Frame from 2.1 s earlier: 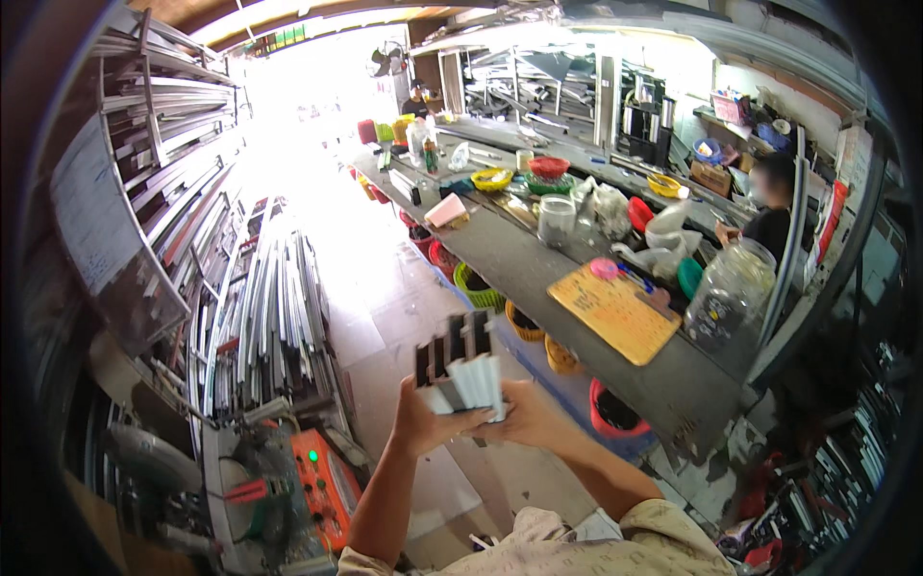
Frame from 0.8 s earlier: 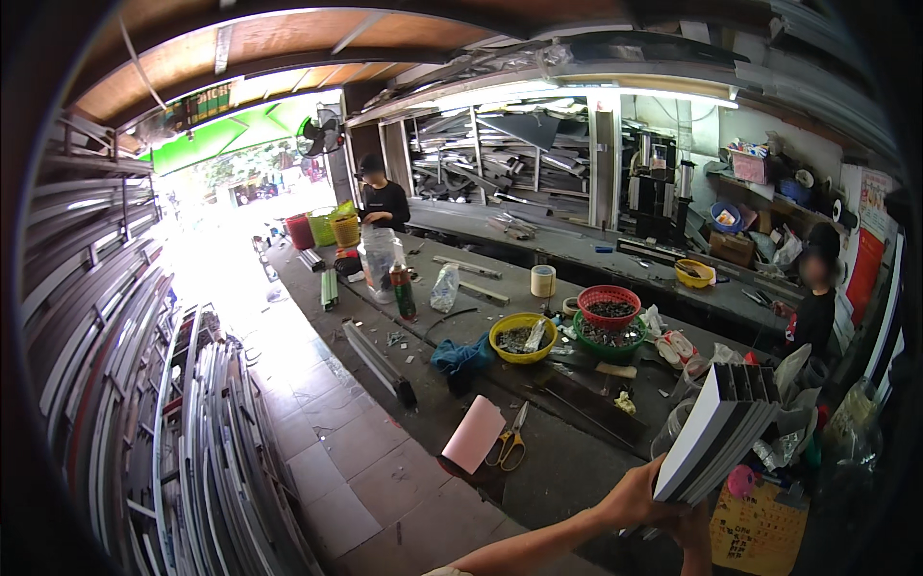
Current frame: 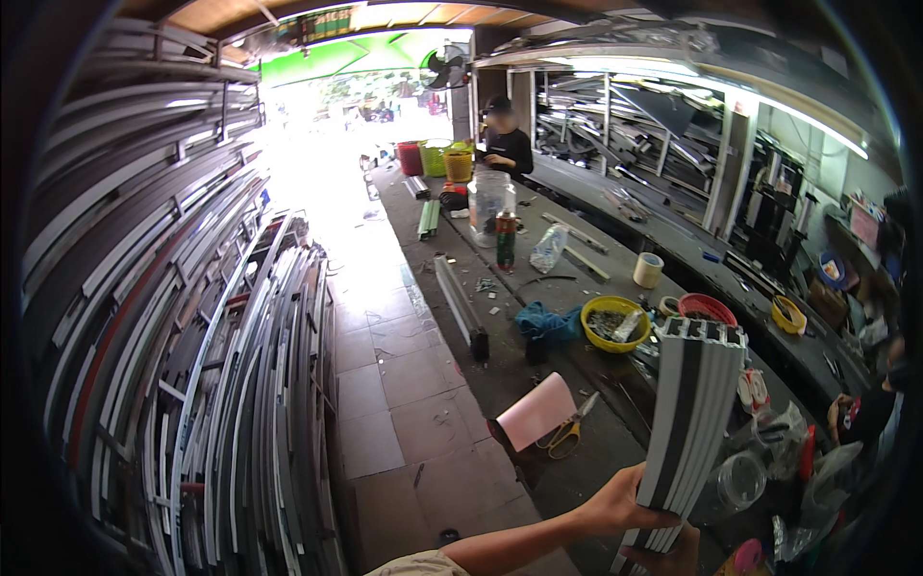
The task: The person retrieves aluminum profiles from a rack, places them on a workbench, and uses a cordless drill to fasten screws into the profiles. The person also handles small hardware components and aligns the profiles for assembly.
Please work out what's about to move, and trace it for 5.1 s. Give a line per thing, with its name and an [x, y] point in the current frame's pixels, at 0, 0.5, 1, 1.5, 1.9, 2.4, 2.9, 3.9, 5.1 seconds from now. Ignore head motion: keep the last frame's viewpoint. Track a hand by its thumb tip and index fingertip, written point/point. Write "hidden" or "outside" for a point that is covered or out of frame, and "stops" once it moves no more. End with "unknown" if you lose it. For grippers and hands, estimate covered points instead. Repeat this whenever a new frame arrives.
bundle of white and dark aluminum profiles: [685, 439] [450, 354] [372, 313] [363, 253] [364, 222] [382, 186] [397, 171] stops
left hand: [671, 521]/[678, 486] [444, 380]/[455, 369] [362, 304]/[367, 304] [356, 240]/[361, 244] [357, 207]/[363, 214] [369, 179]/[377, 187] [359, 178]/[362, 182] [380, 156]/[379, 165] [357, 137]/[355, 135]
right hand: [630, 548]/[646, 524] [438, 444]/[463, 419] [362, 335]/[388, 324] [355, 252]/[370, 254] [354, 219]/[369, 222] [371, 185]/[382, 184] [390, 174]/[399, 169] [389, 162]/[396, 157] [370, 165]/[375, 162]

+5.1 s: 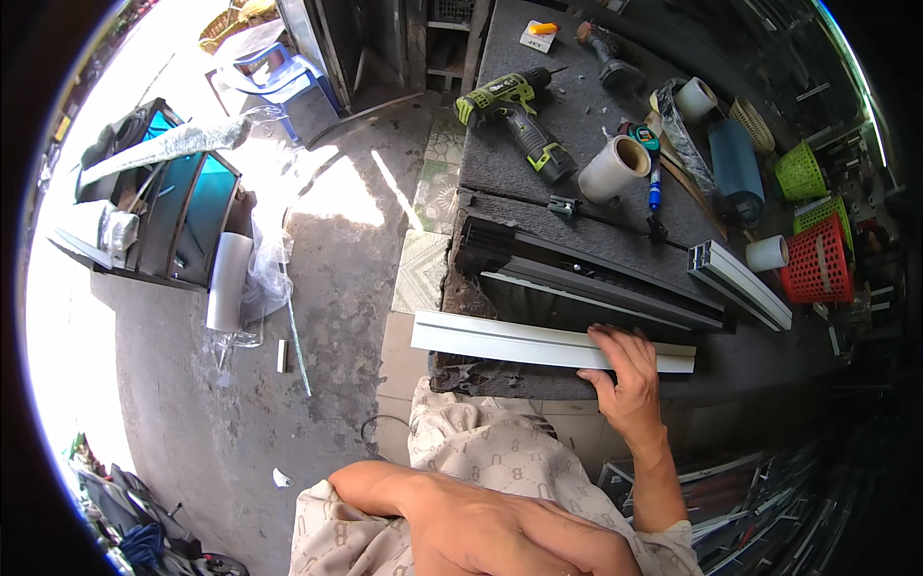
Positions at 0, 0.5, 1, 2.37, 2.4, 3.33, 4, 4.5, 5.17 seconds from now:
single white aluminum profile: [554, 346] [560, 349] [563, 352] [577, 325] stops
black aluminum frame assembly: [594, 278] [594, 278] [594, 278] [630, 304] [629, 301] [675, 302] stops
left hand: outside [495, 447]/[523, 434] [438, 298]/[399, 235] [442, 299]/[450, 266] [443, 294]/[451, 262] [527, 310]/[522, 273] [739, 465]/[743, 458] [784, 414]/[784, 410] [815, 399]/[815, 396]
right hand: [585, 371]/[594, 332] [584, 376]/[584, 347] [591, 371]/[601, 351] [719, 352]/[727, 334] [720, 350]/[727, 331] [684, 365]/[698, 357] [665, 462]/[665, 461] [716, 424]/[715, 420] [750, 424]/[747, 424]

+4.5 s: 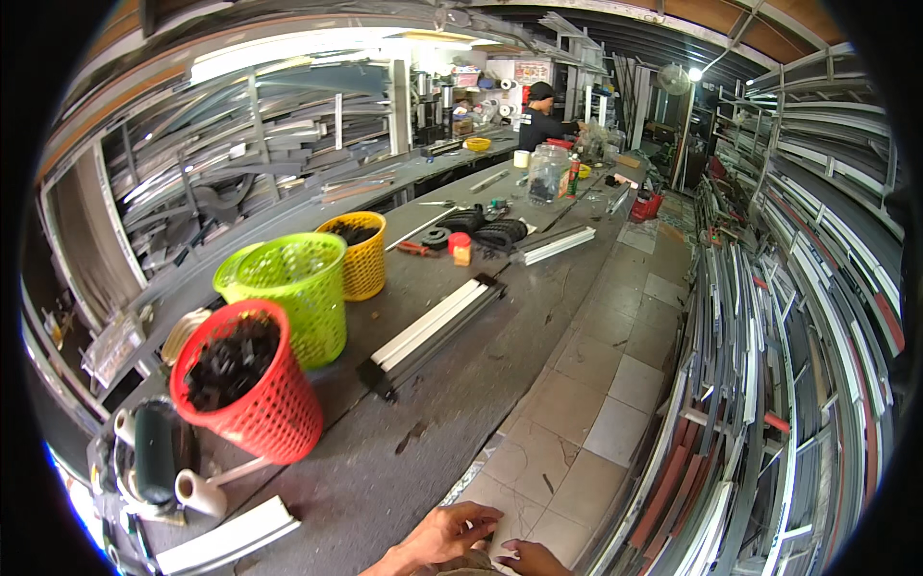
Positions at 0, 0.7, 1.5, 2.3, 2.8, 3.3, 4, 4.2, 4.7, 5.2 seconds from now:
clear plastic jar with orange and green label: [547, 173] [547, 173] [547, 173] [547, 173] [547, 173] [565, 175] [582, 185] [582, 181] [550, 175] [548, 173]
left hand: [490, 529]/[497, 516] [599, 349]/[597, 342] [506, 352]/[487, 343] [585, 288]/[583, 282] [595, 205]/[588, 201] [568, 172]/[550, 160] [597, 194]/[584, 176] [592, 187]/[579, 171] [548, 168]/[535, 159] [547, 167]/[533, 157]
right hand: [497, 560]/[505, 547] [599, 442]/[601, 438] [559, 278]/[563, 276] [585, 294]/[578, 294] [636, 261]/[633, 263] [639, 241]/[636, 242] [639, 226]/[634, 221] [636, 227]/[629, 215] [627, 230]/[624, 214] [625, 231]/[623, 215]

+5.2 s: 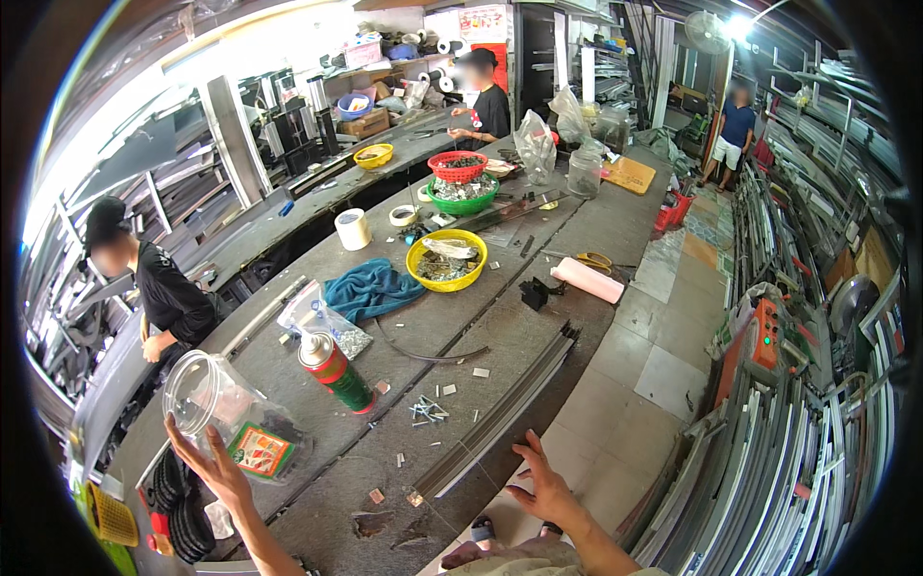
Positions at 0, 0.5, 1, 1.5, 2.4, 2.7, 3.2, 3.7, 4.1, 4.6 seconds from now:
right hand: [508, 490]/[517, 448] [509, 489]/[519, 447] [510, 489]/[520, 447] [509, 487]/[519, 446] [514, 486]/[523, 445] [530, 483]/[534, 441] outside unknown

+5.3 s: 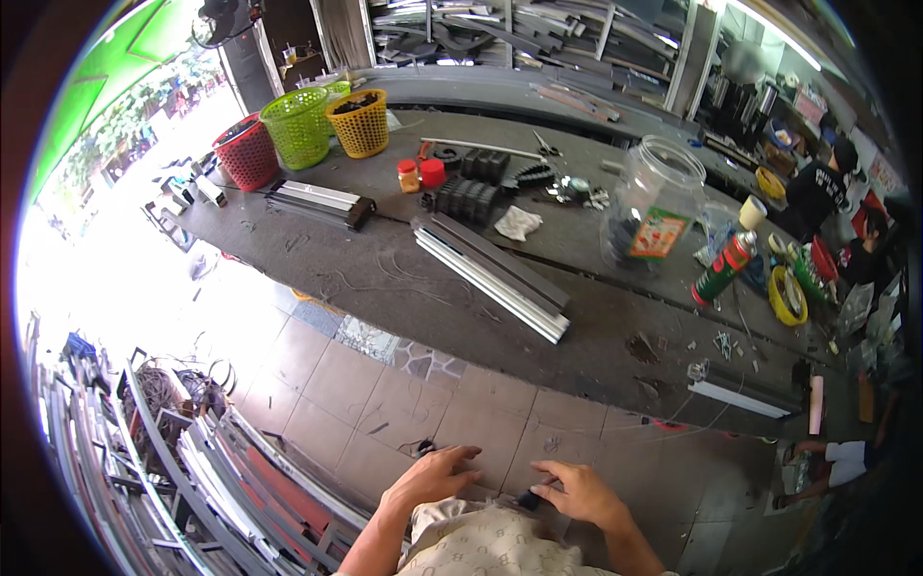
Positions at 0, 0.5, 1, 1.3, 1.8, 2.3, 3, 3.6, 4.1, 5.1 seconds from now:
single white aluminum profile: [176, 233] [176, 233] [176, 233] [176, 233] [176, 233] [176, 233] [176, 233] [174, 207] [172, 207] [166, 202]
left hand: [475, 475]/[474, 451] [318, 437]/[317, 432] [308, 434]/[318, 427] [292, 391]/[302, 389] [215, 364]/[221, 370] [191, 329]/[195, 334] [166, 281]/[173, 282] [167, 205]/[173, 206] [170, 206]/[171, 209] [160, 209]/[167, 202]
right hand: [532, 491]/[533, 467] [338, 423]/[337, 408] [331, 381]/[335, 373] [284, 343]/[289, 340] [226, 329]/[234, 330] [207, 309]/[215, 308] [172, 261]/[178, 264] [172, 215]/[177, 202] [172, 213]/[177, 203] [167, 203]/[171, 205]

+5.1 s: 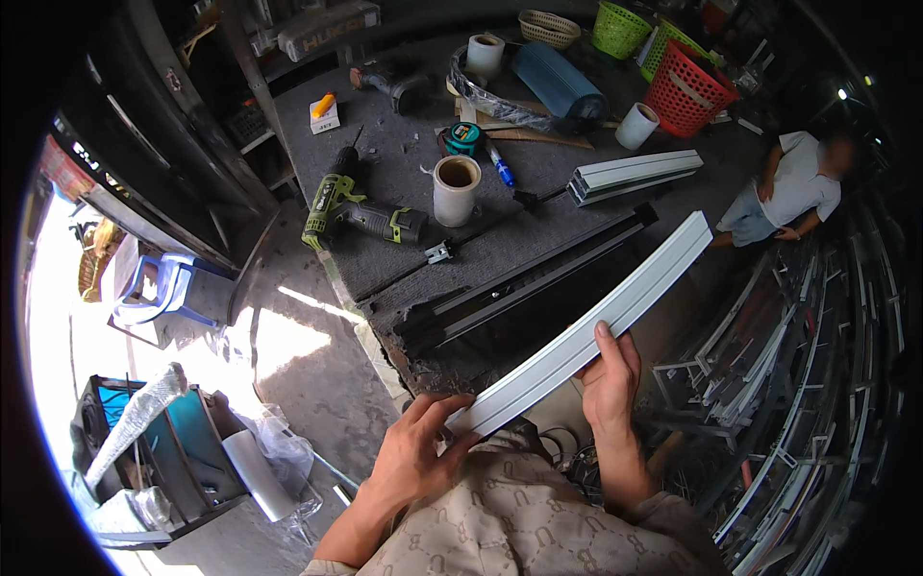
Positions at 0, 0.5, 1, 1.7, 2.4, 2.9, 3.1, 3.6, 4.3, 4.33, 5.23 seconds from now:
single white aluminum profile: [591, 334] [540, 347] [537, 355] [544, 354] [457, 394] [457, 392] [477, 383] [531, 362] [605, 301] stops
left hand: [472, 441]/[464, 400] [439, 429]/[412, 394] [449, 439]/[423, 399] [443, 437]/[425, 388] [457, 426]/[437, 377] [461, 424]/[440, 371] [456, 430]/[437, 373] [445, 431]/[431, 385] [433, 432]/[406, 390] [434, 432]/[406, 391] [440, 383]/[421, 350]
right hand: [608, 323]/[597, 315] [575, 342]/[585, 346] [562, 284]/[567, 272] [469, 123]/[472, 111] [381, 221]/[349, 167] [387, 222]/[346, 159] [382, 223]/[340, 162] [369, 238]/[327, 172] [356, 250]/[322, 199] [355, 250]/[321, 200] [351, 254]/[322, 208]

